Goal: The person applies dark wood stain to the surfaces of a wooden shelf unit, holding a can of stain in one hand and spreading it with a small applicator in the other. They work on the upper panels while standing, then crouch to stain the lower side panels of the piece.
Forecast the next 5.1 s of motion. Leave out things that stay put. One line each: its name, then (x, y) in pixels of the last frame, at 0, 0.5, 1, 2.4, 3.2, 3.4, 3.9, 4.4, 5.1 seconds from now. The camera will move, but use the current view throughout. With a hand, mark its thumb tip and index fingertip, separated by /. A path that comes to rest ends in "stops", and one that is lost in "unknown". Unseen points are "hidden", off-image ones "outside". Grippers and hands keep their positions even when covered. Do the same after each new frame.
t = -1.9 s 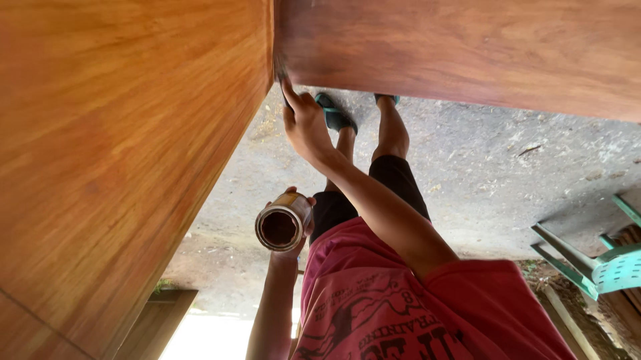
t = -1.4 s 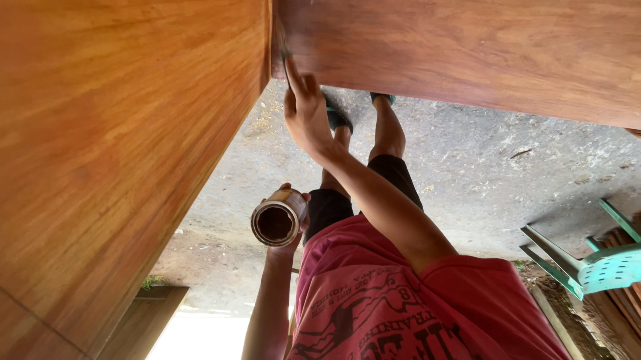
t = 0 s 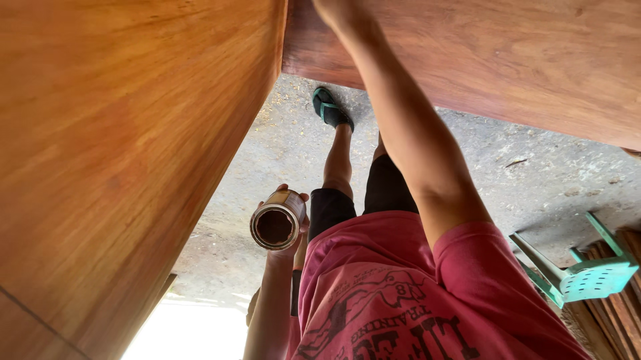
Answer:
small yellow-labelled stain can: (277, 221) (285, 213) (296, 204) (389, 97) (322, 159) (307, 180) (285, 189) (287, 191) (281, 199)
small knife-like metal applicator: hidden (317, 74) hidden (441, 77) (394, 52) (331, 39) (312, 45) (308, 47) (298, 55)
left hand: (260, 203)/(284, 185) (267, 194)/(293, 176) (275, 184)/(304, 166) (340, 84)/(369, 63) (287, 148)/(315, 126) (273, 166)/(303, 146) (252, 173)/(283, 154) (253, 175)/(284, 158) (250, 183)/(280, 166)
right hand: (316, 2)/outside (327, 95)/(317, 79) outside (452, 92)/(455, 82) (411, 70)/(404, 48) (350, 55)/(337, 41) (332, 65)/(321, 49) (326, 67)/(315, 52) (306, 79)/(300, 61)

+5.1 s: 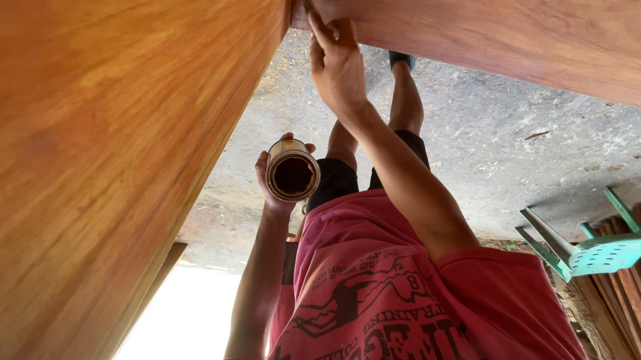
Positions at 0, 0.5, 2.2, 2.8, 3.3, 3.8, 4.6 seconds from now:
small yellow-labelled stain can: (291, 171) (268, 178) (275, 175) (282, 175) (283, 179) (273, 175) (273, 178)
small knife-like metal applicator: (309, 8) (304, 45) hidden hidden (334, 13) (328, 23) (319, 37)
left hand: (259, 153)/(290, 136) (245, 160)/(271, 141) (254, 158)/(279, 138) (257, 159)/(283, 138) (256, 163)/(283, 142) (247, 157)/(274, 135) (250, 160)/(276, 139)
right hand: (318, 37)/(312, 15) (307, 81)/(312, 52) outside outside (353, 19)/(341, 7) unknown

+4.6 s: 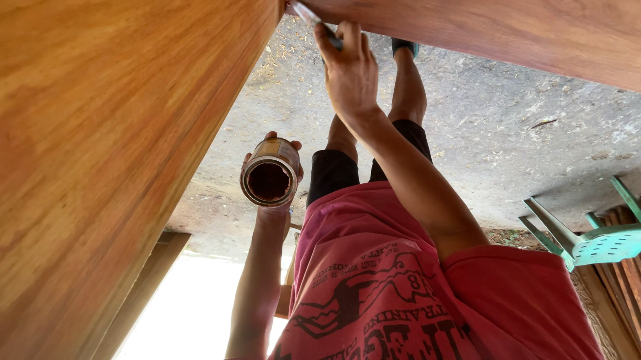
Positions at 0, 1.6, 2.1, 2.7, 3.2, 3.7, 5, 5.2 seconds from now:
small yellow-labelled stain can: (270, 173) (268, 172) (272, 178) (270, 179) (343, 145) (457, 98) outside outside
small knife-like metal applicator: (317, 24) (322, 38) (323, 42) (324, 46) (394, 100) (540, 114) outside outside
left hand: (246, 154)/(273, 132) (245, 154)/(271, 133) (249, 159)/(275, 138) (249, 161)/(278, 140) (310, 109)/(343, 109) (404, 49)/(439, 57) outside outside
right hand: (325, 41)/(318, 26) (329, 62)/(328, 42) (341, 29)/(333, 16) (352, 58)/(335, 41) (400, 126)/(397, 122) (473, 151)/(548, 94) outside outside

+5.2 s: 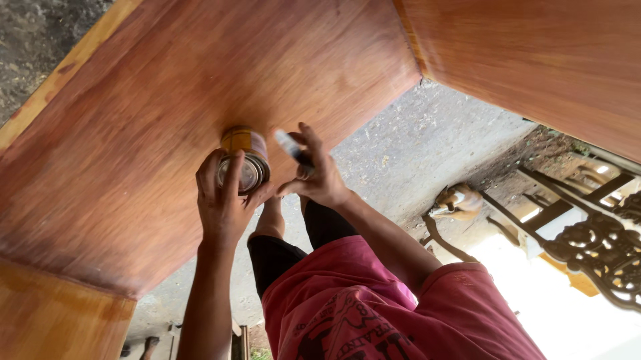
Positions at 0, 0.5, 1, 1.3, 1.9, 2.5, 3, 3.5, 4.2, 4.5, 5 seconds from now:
small knife-like metal applicator: (294, 150) (361, 151) (393, 169) (423, 121) (420, 108) (420, 104) (410, 104) (419, 101) stops
round metal can lid: (241, 174) (247, 176) (236, 172) (232, 166) (225, 163) stops
left hand: (274, 184)/(239, 150) (271, 188)/(263, 162) (253, 162)/(235, 163) (233, 151)/(232, 159) (221, 155)/(223, 162) stops
right hand: (284, 186)/(306, 125) (366, 168)/(367, 156) (396, 181)/(396, 170) (425, 127)/(425, 117) (423, 116)/(420, 103) (422, 114)/(417, 104) (421, 113)/(416, 104) (424, 113)/(420, 99) (421, 114)/(422, 95) (421, 111)/(420, 94) (419, 106)/(416, 89)

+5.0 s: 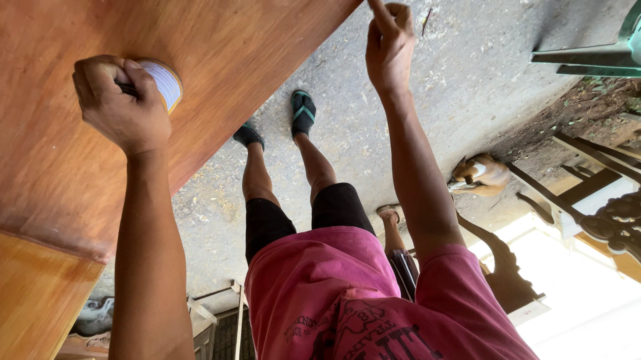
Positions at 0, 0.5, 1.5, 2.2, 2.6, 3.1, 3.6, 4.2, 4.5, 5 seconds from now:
small yellow-labelled stain can: (153, 87) (153, 87) (169, 83) (165, 83) (163, 84) (163, 85) (161, 88) stops
small knife-like metal applicator: (376, 3) (378, 5) hidden (340, 75) (341, 60) (362, 36) hidden hidden hidden hidden
round metal can lid: (129, 89) (127, 89) (153, 80) (147, 85) (143, 85) (142, 87) (146, 96) (153, 101) (150, 102) (145, 103)
left hand: (126, 74)/(128, 86) (125, 74)/(128, 86) (142, 67)/(135, 76) (136, 69)/(133, 79) stops
right hand: (377, 12)/outside (384, 21)/outside (352, 60)/(339, 42) (348, 85)/(339, 67) (356, 75)/(348, 60) (371, 46)/(360, 30) outside (354, 15)/outside (353, 7)/outside (364, 18)/outside

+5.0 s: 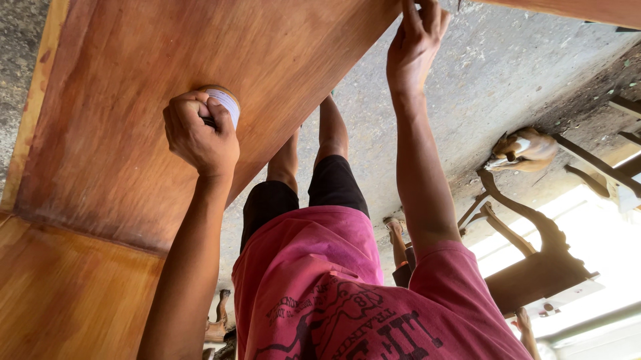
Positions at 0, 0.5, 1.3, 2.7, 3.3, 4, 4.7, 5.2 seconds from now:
small yellow-labelled stain can: (218, 108) (217, 108) (220, 106) (218, 108) (227, 113) (232, 110) (231, 168) (294, 177)
small knife-like metal applicator: hidden hidden (348, 37) (365, 86) (359, 86) (348, 91) (333, 107) (309, 170)
round metal can lid: (209, 120) (208, 120) (214, 117) (209, 116) (230, 122) (237, 122) (238, 179) (306, 188)
left hand: (210, 98)/(207, 114) (209, 98)/(206, 113) (212, 96)/(208, 111) (209, 96)/(205, 99) (567, 349)/(562, 286) (243, 141)/(187, 102) (241, 184)/(184, 190) (299, 203)/(259, 224)
right hand: (413, 16)/outside (411, 13)/outside (377, 53)/(369, 41) (376, 102)/(370, 89) (366, 100)/(366, 77) (357, 107)/(353, 92) (344, 120)/(337, 108) (333, 164)/(313, 163)

